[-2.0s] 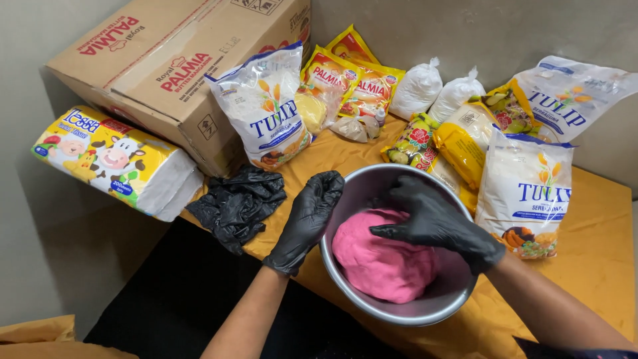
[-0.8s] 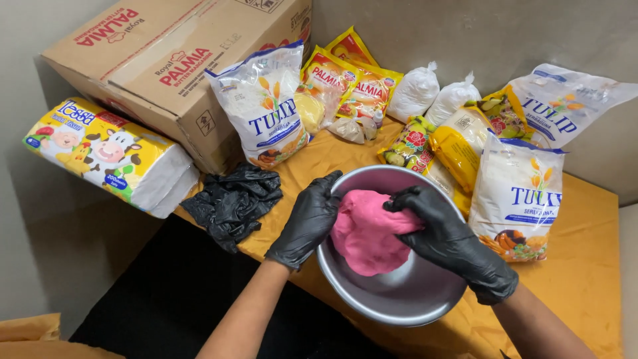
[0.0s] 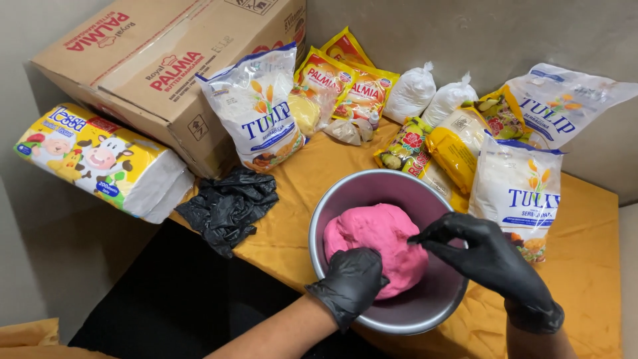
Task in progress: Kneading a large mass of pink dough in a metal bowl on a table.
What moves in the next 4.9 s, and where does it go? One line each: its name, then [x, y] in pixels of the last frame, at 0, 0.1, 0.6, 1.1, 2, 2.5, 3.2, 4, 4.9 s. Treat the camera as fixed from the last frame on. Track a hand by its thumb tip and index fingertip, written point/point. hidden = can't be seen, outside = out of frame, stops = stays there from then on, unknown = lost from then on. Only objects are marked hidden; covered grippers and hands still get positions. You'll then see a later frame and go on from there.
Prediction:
pink dough: [377, 244] [374, 242] [374, 241] [372, 257] [388, 261] [379, 258] [377, 270] [386, 234] [379, 236]
left hand: [387, 279]/[372, 265] [387, 284]/[370, 270] [394, 289]/[381, 268] [335, 204]/[339, 193] [334, 203]/[342, 201] [338, 206]/[334, 189] [325, 228]/[339, 188] [326, 215]/[331, 180] [391, 285]/[367, 287]
right hand: [422, 250]/[414, 244] [403, 280]/[407, 272] [406, 272]/[400, 266] [380, 247]/[379, 222] [423, 288]/[419, 268] [391, 231]/[386, 219] [384, 265]/[385, 256] [404, 250]/[412, 225] [400, 228]/[404, 240]

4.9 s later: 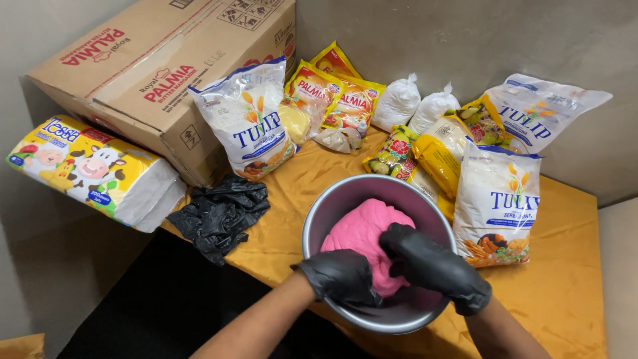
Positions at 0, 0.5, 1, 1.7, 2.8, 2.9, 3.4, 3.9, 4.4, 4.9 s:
pink dough: [367, 241] [372, 262] [370, 261] [370, 252] [363, 274] [360, 277] [378, 267] [404, 248] [361, 241] [366, 247]
metal mixing bowl: [379, 253] [379, 253] [379, 253] [379, 253] [386, 266] [387, 267] [390, 261] [384, 260] stops
left hand: [379, 289]/[356, 291] [404, 238]/[388, 219] [362, 232]/[367, 232] [364, 275]/[364, 257] [321, 210]/[331, 206] [314, 221]/[324, 207] [323, 253]/[326, 210] [314, 244]/[317, 195] [322, 228]/[324, 192] [358, 230]/[353, 217]
right hand: [387, 233]/[391, 244] [402, 266]/[403, 223] [387, 261]/[386, 220] [391, 273]/[378, 255] [376, 302]/[367, 278] [369, 306]/[354, 263] [379, 260]/[381, 267] [406, 248]/[412, 239] [391, 244]/[388, 211] [390, 282]/[365, 273]

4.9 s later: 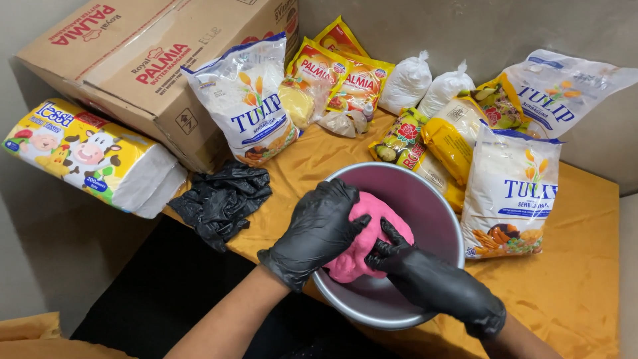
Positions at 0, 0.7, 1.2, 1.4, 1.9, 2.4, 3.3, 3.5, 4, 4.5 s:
pink dough: [369, 235] [370, 239] [359, 260] [359, 263] [376, 253] [404, 240] [359, 238] [375, 236] [365, 232] [365, 238]
left hand: [360, 218]/[356, 204] [381, 263]/[360, 261] [327, 195]/[326, 180] [324, 199]/[329, 177] [321, 206]/[337, 188] [325, 214]/[341, 171] [324, 195]/[325, 179] [357, 216]/[353, 211] [397, 279]/[376, 280] [332, 182]/[327, 163]
right hand: [393, 272]/[368, 263] [393, 262]/[383, 254] [339, 263]/[337, 213] [368, 293]/[364, 255] [345, 288]/[321, 251] [404, 233]/[428, 205] [390, 260]/[379, 250] [394, 244]/[383, 246] [386, 238]/[389, 257] [361, 218]/[359, 194]

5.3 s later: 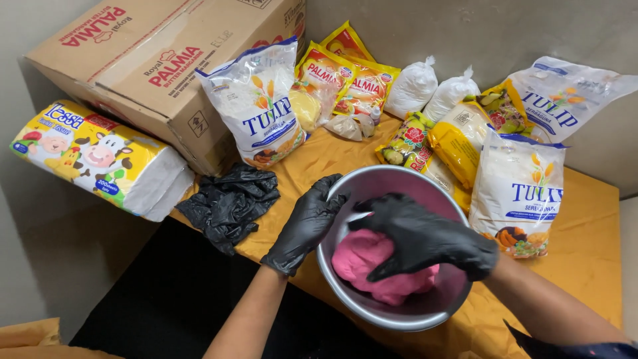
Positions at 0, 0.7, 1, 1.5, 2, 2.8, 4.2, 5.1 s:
pink dough: [381, 265] [416, 240] [409, 223] [374, 234] [381, 235] [383, 236] [384, 256] [428, 224]
left hand: [347, 193]/[346, 174] [323, 210]/[337, 171] [327, 209]/[339, 172] [343, 195]/[343, 176] [430, 257]/[418, 255] [430, 281]/[406, 262] [345, 185]/[345, 172] [333, 200]/[351, 173]
right hand: [368, 269]/[359, 222] [413, 226]/[442, 219] [433, 201]/[459, 201] [399, 251]/[388, 236] [441, 246]/[435, 239] [411, 229]/[405, 223] [356, 264]/[355, 228] [443, 188]/[478, 191]

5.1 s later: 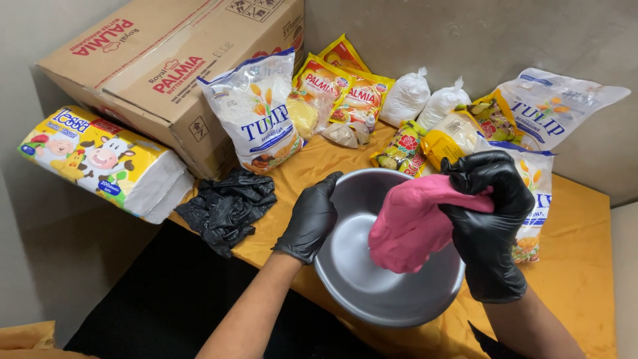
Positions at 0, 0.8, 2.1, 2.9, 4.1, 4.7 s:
pink dough: [415, 221] [374, 231] [363, 257] [377, 256] [372, 236] [369, 235]
left hand: [327, 201]/[345, 176] [382, 252]/[364, 238] [328, 191]/[334, 173] [326, 204]/[337, 173] [347, 198]/[343, 184] [387, 272]/[379, 269]
right hand: [428, 187]/[460, 189] [405, 249]/[381, 236] [359, 266]/[342, 248] [352, 281]/[347, 244] [388, 296]/[372, 276] [404, 277]/[406, 269]

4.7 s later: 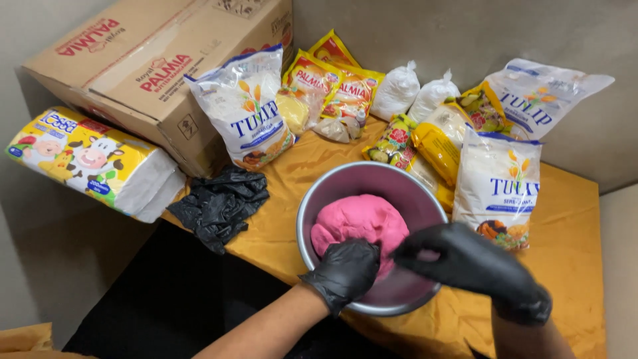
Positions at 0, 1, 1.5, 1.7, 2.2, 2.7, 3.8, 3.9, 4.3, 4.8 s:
pink dough: [361, 231] [366, 256] [374, 246] [377, 241] [355, 243] [359, 254] [369, 209] [350, 221] [359, 220] [361, 223]
left hand: [380, 267]/[372, 265] [331, 194]/[335, 183] [316, 208]/[316, 179] [314, 205]/[315, 175] [321, 195]/[330, 185] [327, 195]/[332, 179] [314, 193]/[319, 169] [320, 186]/[322, 161] [350, 209]/[340, 200] [377, 248]/[363, 247]
right hand: [394, 271]/[397, 263] [328, 256]/[323, 217] [359, 213]/[373, 207] [370, 204]/[389, 203] [374, 277]/[374, 280] [324, 260]/[320, 210] [385, 213]/[400, 192] [368, 232]/[369, 203] [378, 244]/[376, 231] [390, 224]/[386, 221]

